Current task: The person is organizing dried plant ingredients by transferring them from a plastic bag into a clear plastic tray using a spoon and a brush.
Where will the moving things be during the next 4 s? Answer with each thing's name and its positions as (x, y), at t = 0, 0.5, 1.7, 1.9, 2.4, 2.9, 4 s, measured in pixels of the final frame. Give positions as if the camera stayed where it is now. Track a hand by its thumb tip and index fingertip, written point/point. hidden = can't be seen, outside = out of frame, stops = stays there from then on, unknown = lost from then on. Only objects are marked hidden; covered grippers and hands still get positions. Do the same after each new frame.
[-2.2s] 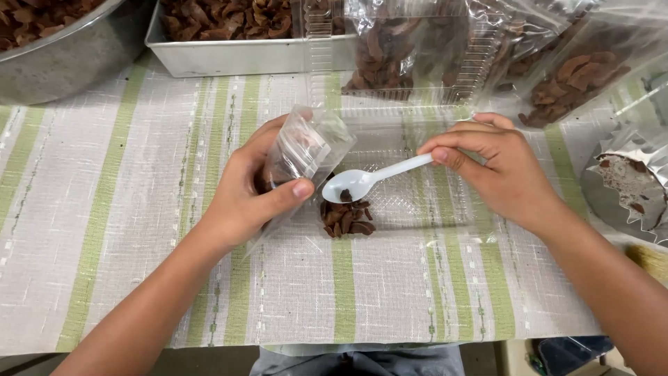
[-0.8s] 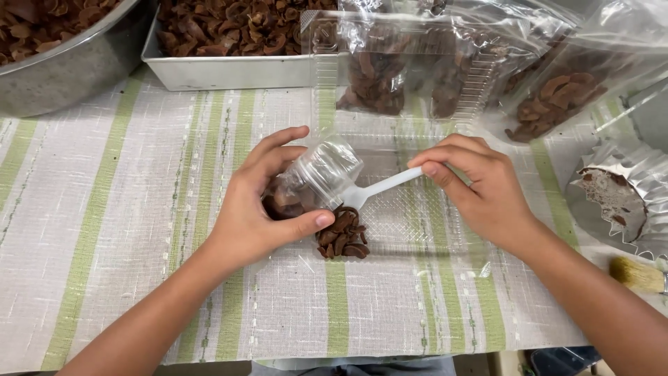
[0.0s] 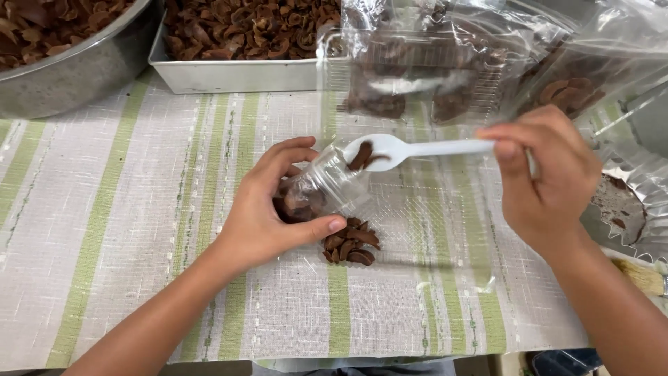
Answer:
small clear zip bag of dried pieces: (318, 188) (324, 192) (311, 182) (303, 173) (312, 182) stops
white plastic spoon: (428, 149) (429, 167) (440, 151) (435, 169) (423, 167) (387, 171) (392, 174)
clear plastic clamshell tray: (407, 172) (419, 191) (382, 157) (367, 140) (382, 142) stops
left hand: (340, 223)/(322, 161) (339, 230)/(327, 168) (324, 221)/(320, 159) (318, 209)/(310, 148) (330, 218)/(317, 148) (334, 226)/(317, 148) (335, 225)/(317, 148)
right hand: (505, 147)/(484, 133) (494, 133)/(473, 149) (516, 123)/(488, 132) (489, 131)/(471, 135) (472, 132)/(455, 141) (428, 182)/(423, 167) (433, 182)/(427, 167)

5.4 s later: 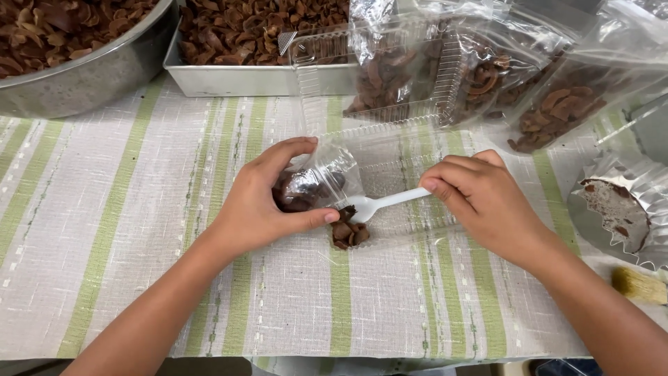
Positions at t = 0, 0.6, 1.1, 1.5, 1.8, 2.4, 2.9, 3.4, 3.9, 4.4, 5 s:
small clear zip bag of dried pieces: (315, 183) (315, 183) (313, 187) (314, 184) (315, 184) (315, 187) (315, 186) (313, 185) (310, 183) (295, 167) (283, 190)
white plastic spoon: (397, 198) (401, 191) (399, 175) (408, 184) (402, 197) (411, 167) (401, 194) (424, 174) (422, 136) (412, 115) (359, 179)
left hand: (334, 216)/(319, 146) (336, 218)/(319, 145) (335, 221)/(319, 145) (334, 219)/(319, 149) (333, 220)/(319, 147) (335, 221)/(320, 148) (335, 223)/(320, 149) (334, 221)/(319, 145) (336, 218)/(317, 148) (325, 200)/(298, 128) (314, 206)/(301, 148)
right hand: (428, 184)/(421, 189) (435, 176)/(428, 181) (447, 182)/(444, 171) (442, 170)/(438, 169) (431, 181)/(427, 189) (459, 170)/(454, 164) (428, 187)/(423, 185) (463, 154)/(458, 171) (474, 114)/(476, 130) (462, 77)/(471, 83) (413, 170)/(419, 170)

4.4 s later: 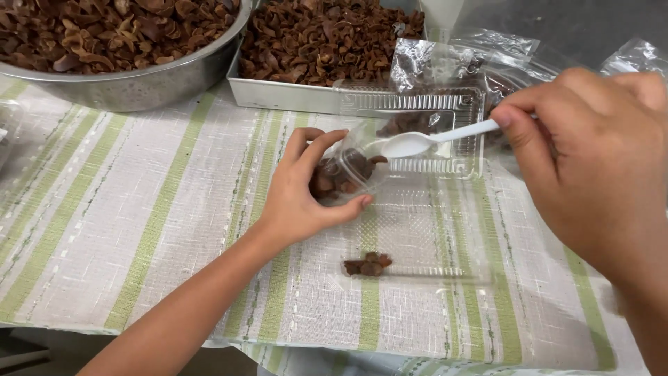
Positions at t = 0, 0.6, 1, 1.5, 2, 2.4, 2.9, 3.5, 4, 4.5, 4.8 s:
small clear zip bag of dried pieces: (343, 170) (337, 187) (356, 199) (358, 198) (331, 194) (334, 193) (336, 205) (343, 199) stops
white plastic spoon: (454, 134) (405, 182) (444, 272) (404, 305) (412, 292) (412, 316) (428, 328) (423, 285) (467, 272) (417, 262) (403, 261)
clear plastic clamshell tray: (412, 193) (412, 193) (412, 193) (416, 236) (418, 235) (419, 229) (422, 244) (429, 206) (419, 192) (409, 196) (411, 198)
left hand: (368, 201)/(348, 139) (363, 204)/(357, 153) (381, 218)/(368, 159) (383, 215)/(360, 159) (366, 197)/(360, 183) (362, 200)/(360, 182) (366, 204)/(357, 205) (373, 214)/(361, 170) (375, 207)/(352, 162) (377, 206)/(345, 159) (378, 205)/(344, 160)
right hand: (500, 106)/(505, 112) (457, 176)/(455, 180) (487, 280)/(496, 274) (449, 315)/(446, 314) (458, 297)/(452, 296) (463, 311)/(450, 309) (485, 317)/(465, 321) (471, 288)/(461, 272) (506, 261)/(506, 266) (445, 242)/(445, 254) (422, 240)/(431, 255)

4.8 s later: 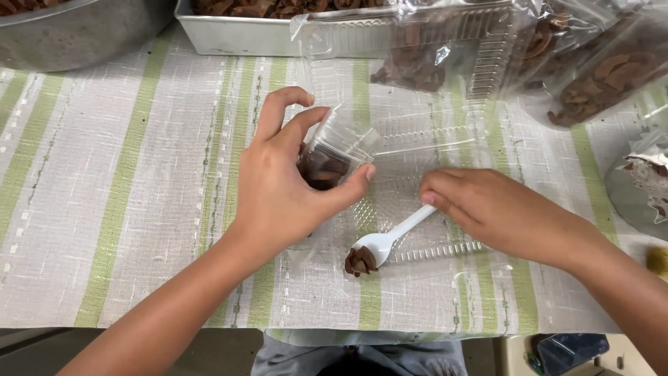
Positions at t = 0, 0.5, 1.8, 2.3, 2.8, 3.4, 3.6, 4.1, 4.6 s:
small clear zip bag of dried pieces: (333, 159) (332, 160) (336, 171) (332, 168) (333, 165) (327, 164) (330, 165) (391, 181) (494, 304)
white plastic spoon: (404, 227) (415, 210) (420, 243) (432, 244) (397, 235) (490, 95) (449, 94) (472, 105) outside
clear plastic clamshell tray: (412, 157) (420, 153) (437, 153) (415, 153) (426, 173) (435, 213) stops
left hand: (372, 169)/(328, 114) (372, 172)/(330, 115) (376, 192)/(341, 105) (375, 184)/(337, 110) (372, 178)/(335, 114) (365, 187)/(318, 106) (371, 192)/(320, 108) (460, 204)/(362, 87) (501, 300)/(481, 282)
right hand: (426, 202)/(435, 217) (439, 180)/(452, 205) (441, 251)/(466, 239) (460, 253)/(475, 246) (419, 207)/(436, 227) (567, 58)/(555, 104) (531, 53)/(535, 63) (394, 308)/(400, 108) (486, 329)/(463, 255)

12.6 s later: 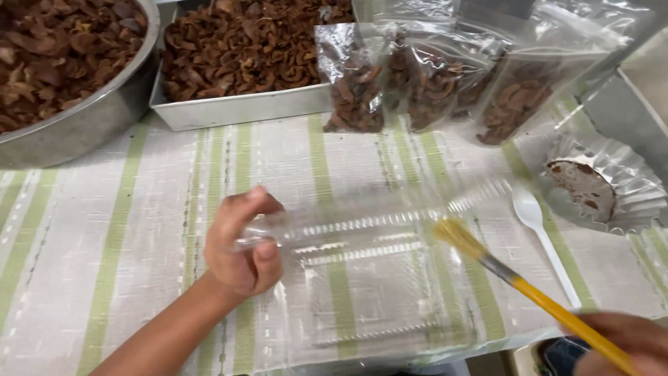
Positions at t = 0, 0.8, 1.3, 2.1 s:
clear plastic clamshell tray: (371, 256) (367, 235) (362, 221) (415, 222)
yellow-handled brush: (538, 297) (410, 233) (438, 212) (417, 255)
left hand: (268, 244)/(266, 199) (292, 228)/(307, 184) (284, 219)/(292, 177) (343, 195)/(356, 177)
right hand: (589, 340)/(532, 308) (433, 281)/(422, 272) (449, 274)/(442, 263) (470, 311)/(447, 306)

